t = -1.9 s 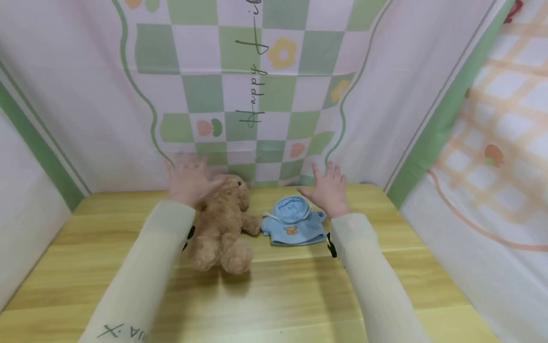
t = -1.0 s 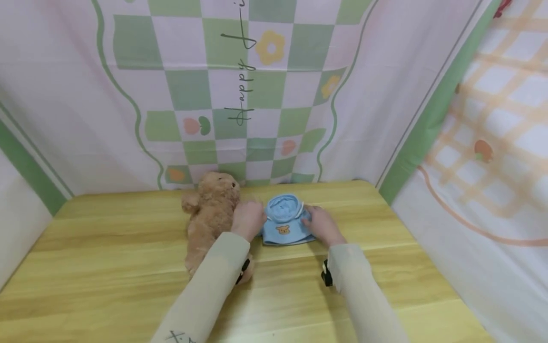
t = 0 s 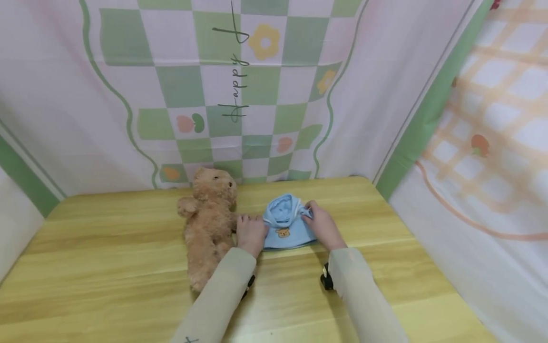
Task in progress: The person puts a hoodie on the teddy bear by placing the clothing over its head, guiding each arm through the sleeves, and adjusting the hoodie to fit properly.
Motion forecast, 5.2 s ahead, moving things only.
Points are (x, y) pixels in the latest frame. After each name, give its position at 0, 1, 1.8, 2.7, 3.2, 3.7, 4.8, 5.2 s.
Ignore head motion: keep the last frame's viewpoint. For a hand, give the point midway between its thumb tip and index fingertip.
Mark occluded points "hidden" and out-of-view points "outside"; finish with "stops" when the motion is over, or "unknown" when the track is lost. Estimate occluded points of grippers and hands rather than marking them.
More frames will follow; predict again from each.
brown teddy bear: (210, 220) (210, 220) (210, 220) (205, 227) (203, 229) (222, 236) (235, 243) (233, 237)
small light blue hoodie: (286, 224) (286, 194) (227, 194) (210, 195) (208, 196) (223, 201) (238, 206) (237, 204)
left hand: (275, 228) (273, 191) (218, 173) (194, 188) (193, 195) (206, 205) (229, 210) (234, 221)
right hand: (315, 213) (318, 185) (263, 191) (245, 208) (248, 210) (264, 211) (275, 203) (278, 201)

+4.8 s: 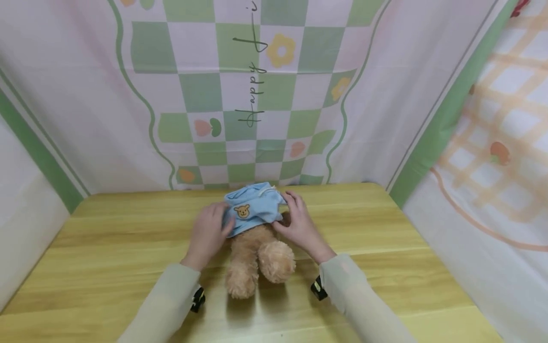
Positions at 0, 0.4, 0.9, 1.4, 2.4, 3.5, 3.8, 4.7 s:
small light blue hoodie: (253, 208) (252, 205) (250, 202) (253, 171) (254, 182) (244, 191) stops
left hand: (244, 212) (248, 222) (240, 203) (245, 173) (252, 187) (232, 193) (240, 192) unknown
right hand: (288, 206) (292, 204) (280, 196) (282, 165) (285, 183) (285, 203) (278, 197) (271, 198)

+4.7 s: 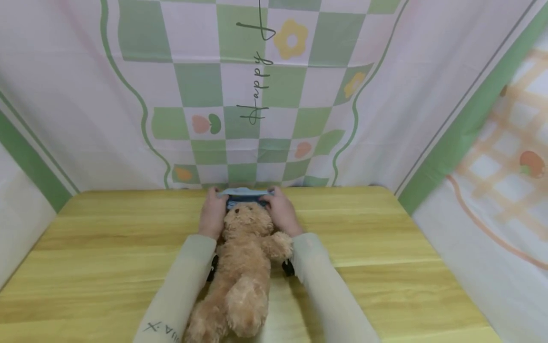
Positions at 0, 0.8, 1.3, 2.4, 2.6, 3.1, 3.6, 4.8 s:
brown teddy bear: (243, 263) (243, 263) (248, 270) (252, 259) (251, 254) (245, 250) stops
right hand: (273, 201) (277, 212) (278, 218) (282, 222) (282, 220) (277, 219) (274, 214) (275, 220)

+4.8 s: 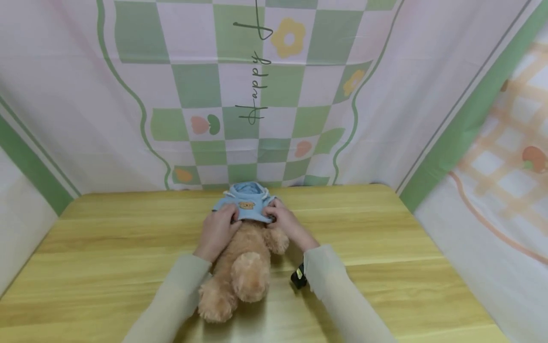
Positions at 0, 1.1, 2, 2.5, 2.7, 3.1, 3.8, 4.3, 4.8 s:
brown teddy bear: (244, 250) (245, 250) (250, 251) (255, 254) (256, 252) (256, 251) (253, 253) (247, 251) (243, 248)
small light blue hoodie: (246, 203) (247, 203) (249, 204) (256, 206) (258, 205) (256, 207) (251, 210) (257, 209) (248, 206)
left hand: (248, 220) (239, 212) (251, 220) (255, 222) (256, 221) (257, 221) (250, 230) (252, 201) (249, 205)
right hand: (276, 220) (282, 207) (267, 212) (276, 221) (275, 208) (271, 214) (270, 206) (291, 227) (280, 218)

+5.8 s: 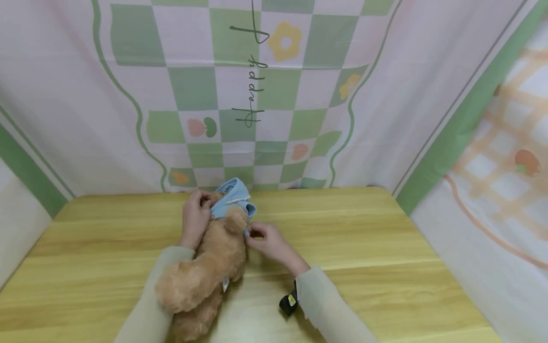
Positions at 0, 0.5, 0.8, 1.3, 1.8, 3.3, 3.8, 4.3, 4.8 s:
brown teddy bear: (219, 252) (239, 248) (239, 248) (251, 246) (252, 247) (253, 243) (249, 238) stops
small light blue hoodie: (234, 199) (242, 203) (237, 205) (246, 204) (246, 206) (255, 206) (248, 201) (247, 203) (250, 208)
left hand: (224, 198) (243, 199) (233, 197) (240, 214) (246, 216) (259, 228) (252, 224) (253, 224) (255, 231)
right hand: (257, 237) (275, 202) (258, 202) (265, 196) (265, 207) (285, 228) (275, 223) (269, 226) (268, 233)

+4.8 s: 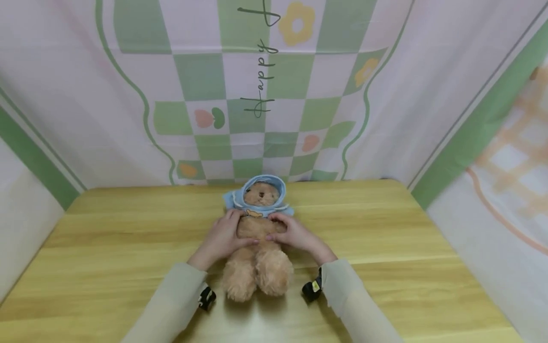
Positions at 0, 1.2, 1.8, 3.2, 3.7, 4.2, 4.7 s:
brown teddy bear: (259, 235) (261, 240) (255, 240) (246, 234) (250, 236) (259, 236) (267, 237)
small light blue hoodie: (259, 202) (264, 208) (261, 207) (255, 198) (253, 193) (260, 190) (261, 183)
left hand: (264, 226) (267, 235) (259, 235) (264, 220) (263, 218) (267, 218) (272, 214)
right hand: (277, 229) (293, 236) (289, 235) (282, 217) (282, 210) (285, 205) (283, 194)

